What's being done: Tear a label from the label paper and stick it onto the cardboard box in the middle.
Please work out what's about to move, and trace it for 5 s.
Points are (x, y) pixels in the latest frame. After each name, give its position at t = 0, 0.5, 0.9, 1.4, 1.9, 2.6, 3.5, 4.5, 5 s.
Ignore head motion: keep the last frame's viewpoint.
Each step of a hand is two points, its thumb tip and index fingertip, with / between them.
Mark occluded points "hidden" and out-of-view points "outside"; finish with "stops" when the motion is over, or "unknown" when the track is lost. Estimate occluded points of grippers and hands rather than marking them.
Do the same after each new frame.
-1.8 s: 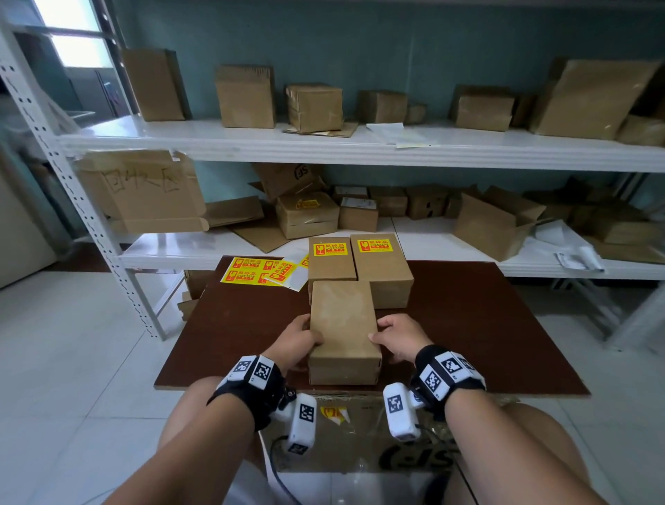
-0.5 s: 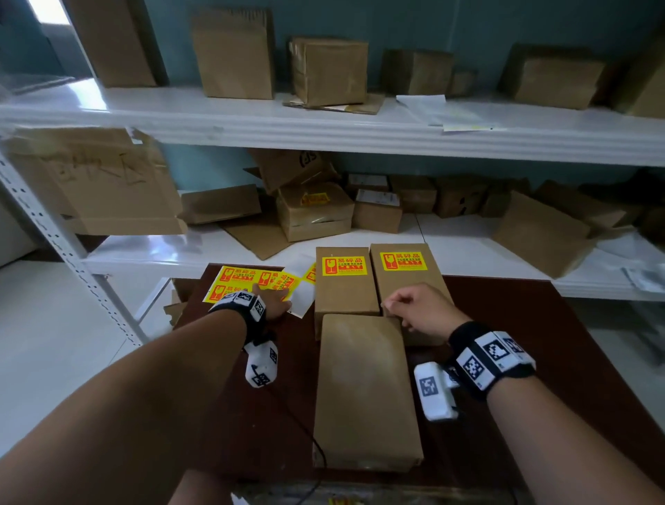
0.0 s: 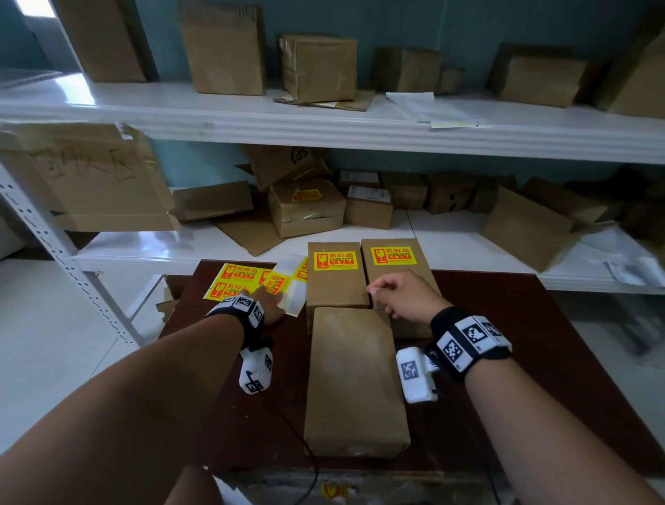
partly used label sheet: (288, 282) (288, 286) (286, 287) (285, 290) (272, 293) (272, 293) (369, 279) (376, 272) (373, 283)
left hand: (282, 307)/(276, 291) (278, 317)/(265, 296) (284, 321)/(284, 303) (275, 326)/(282, 306) (235, 284)/(236, 263) (268, 331)/(275, 314) (321, 290)/(349, 290) (325, 272)/(326, 275) (318, 278)/(323, 277)
right hand: (371, 287)/(366, 292) (372, 290)/(365, 292) (378, 295)/(369, 297) (373, 297)/(364, 299) (375, 296)/(363, 296) (339, 297)/(332, 302) (407, 246)/(389, 263) (415, 280)/(414, 276) (426, 280)/(416, 278)

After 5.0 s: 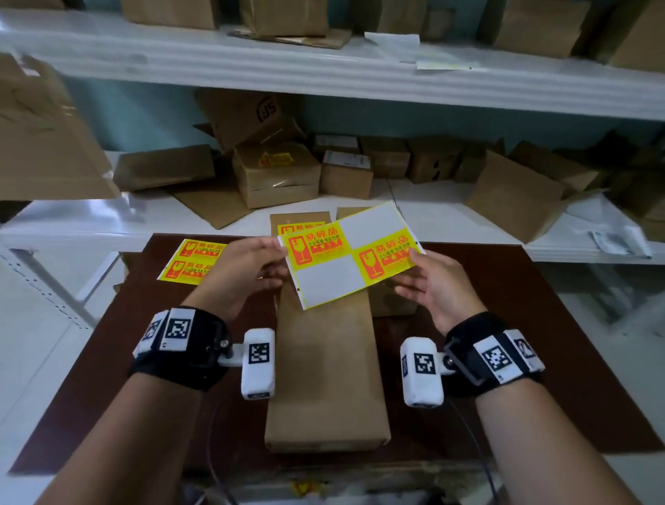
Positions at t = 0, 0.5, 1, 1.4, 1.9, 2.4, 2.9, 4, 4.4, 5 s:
partly used label sheet: (349, 255) (360, 270) (351, 282) (347, 286) (345, 288) (346, 287) (345, 285) (343, 272) stops
yellow and red fragile label: (317, 246) (347, 250) (339, 257) (331, 255) (330, 256) (329, 254) (331, 253) (334, 245) (339, 247) (344, 250)
left hand: (285, 250)/(291, 250) (321, 250)/(321, 255) (328, 259)/(326, 261) (325, 261)/(324, 264) (323, 258)/(322, 261) (337, 262)/(326, 267) (328, 262)/(319, 272) (326, 269)/(323, 272) (315, 264)/(307, 274) (307, 263)/(304, 271)
right hand: (408, 251)/(397, 249) (369, 233)/(367, 236) (329, 251)/(334, 262) (326, 250)/(331, 263) (325, 259)/(332, 270) (331, 258)/(334, 268) (331, 254)/(337, 267) (336, 249)/(343, 261) (344, 249)/(344, 261) (351, 254)/(341, 250)

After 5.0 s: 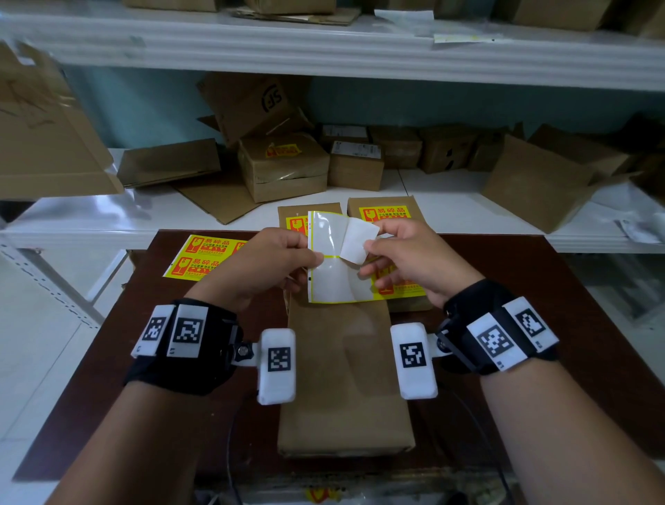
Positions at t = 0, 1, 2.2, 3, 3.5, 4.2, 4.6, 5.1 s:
partly used label sheet: (355, 266) (343, 249) (309, 258) (251, 226) (243, 243) (232, 252) stops
yellow and red fragile label: (359, 241) (373, 229) (387, 226) (405, 222) (370, 240) (353, 241) (353, 240) (348, 231)
left hand: (319, 256)/(315, 264) (295, 245)/(291, 253) (255, 226)/(256, 229) (203, 232)/(204, 229) (192, 255)/(192, 264) (308, 217)/(324, 223) (335, 237)/(346, 235) (342, 215)/(343, 235)
right hand: (366, 245)/(355, 241) (394, 239)/(384, 233) (418, 237)/(409, 237) (423, 228)/(411, 222) (386, 245)/(376, 237) (370, 246)/(360, 241) (354, 238)/(352, 247) (342, 231)/(346, 253)

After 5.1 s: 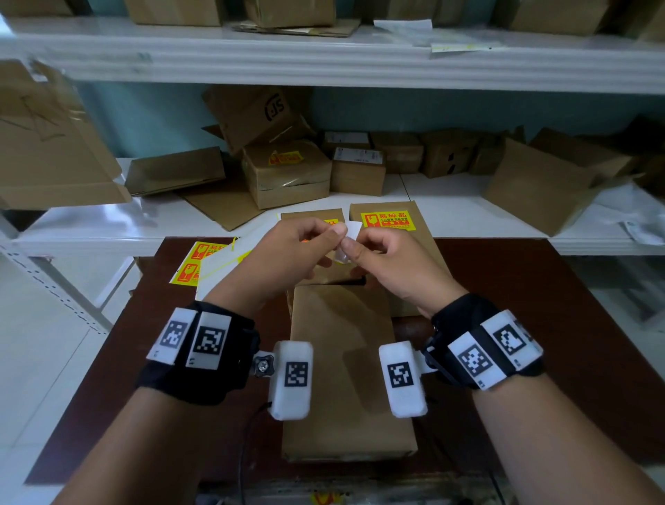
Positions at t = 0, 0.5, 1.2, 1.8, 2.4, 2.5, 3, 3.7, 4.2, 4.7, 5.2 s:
yellow and red fragile label: (349, 237) (335, 239) (339, 246) (340, 262) (342, 298) (340, 301) (340, 309) stops
left hand: (343, 222)/(345, 242) (336, 225)/(326, 228) (320, 241)/(327, 235) (319, 254)/(316, 236) (319, 296)/(318, 274) (317, 300)/(316, 278) (313, 308)/(314, 288) (313, 310)/(317, 291) stops
right hand: (343, 238)/(347, 259) (344, 243)/(333, 230) (363, 238)/(367, 236) (370, 259)/(372, 248) (366, 298)/(372, 281) (365, 301)/(370, 281) (367, 309)/(369, 286) (366, 311)/(368, 287) (363, 312)/(367, 288) stops

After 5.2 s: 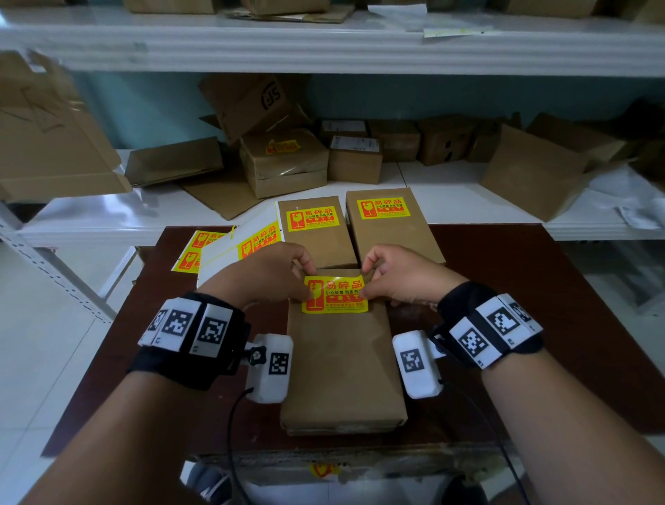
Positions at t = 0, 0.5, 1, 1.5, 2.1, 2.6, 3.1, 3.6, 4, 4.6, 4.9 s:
long brown cardboard box: (341, 350) (341, 350) (341, 350) (341, 350) (341, 350) (334, 337) (351, 221) (346, 221) (355, 223) (341, 234) (341, 247)
yellow and red fragile label: (335, 294) (334, 294) (334, 295) (334, 295) (333, 296) (327, 275) (345, 174) (346, 174) (354, 177) (334, 191) (330, 206)
left hand: (311, 295)/(316, 276) (311, 295)/(312, 271) (309, 297)/(293, 273) (308, 296)/(289, 272) (312, 291)/(295, 309) (286, 251)/(275, 275) (302, 166)/(311, 189) (326, 175)/(308, 167) (308, 180)/(308, 165) (314, 169)/(275, 167) (322, 177)/(289, 166)
right hand: (355, 294)/(359, 272) (354, 295)/(359, 274) (355, 297)/(358, 274) (357, 296)/(367, 272) (363, 286)/(376, 291) (385, 251)/(375, 262) (390, 169)/(398, 147) (349, 189)/(396, 151) (348, 187)/(379, 176) (370, 182)/(376, 166) (341, 199)/(374, 173)

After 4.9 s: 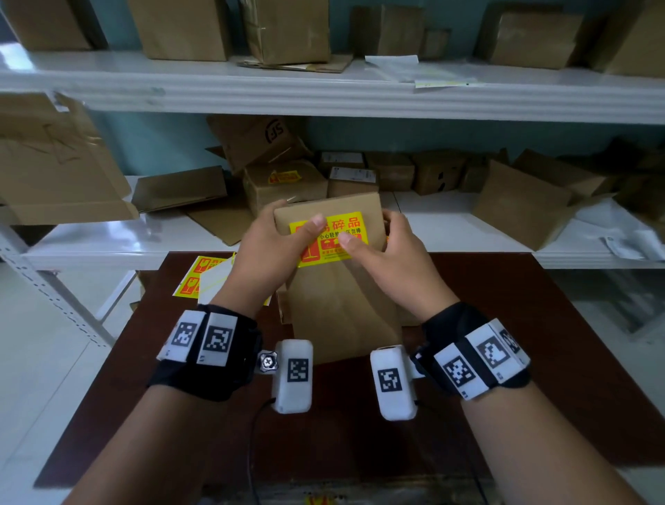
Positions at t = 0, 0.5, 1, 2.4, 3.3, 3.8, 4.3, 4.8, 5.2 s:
long brown cardboard box: (339, 278) (357, 287) (357, 290) (340, 291) (339, 274) (331, 275) (332, 276) (335, 277) (364, 272)
yellow and red fragile label: (329, 238) (355, 245) (350, 246) (334, 248) (342, 233) (333, 231) (333, 234) (337, 235) (368, 231)
left hand: (322, 213)/(291, 200) (318, 206)/(300, 191) (340, 235)/(293, 192) (333, 234)/(305, 215) (306, 239)/(322, 224) (323, 228)/(310, 210) (289, 227)/(308, 213) (305, 242)/(314, 221) (330, 244)/(319, 198)
right hand: (339, 233)/(370, 208) (340, 228)/(388, 225) (369, 219)/(384, 224) (343, 258)/(366, 219) (360, 244)/(370, 214) (346, 239)/(367, 213) (356, 240)/(372, 213) (358, 242)/(367, 223) (356, 221)/(398, 215)

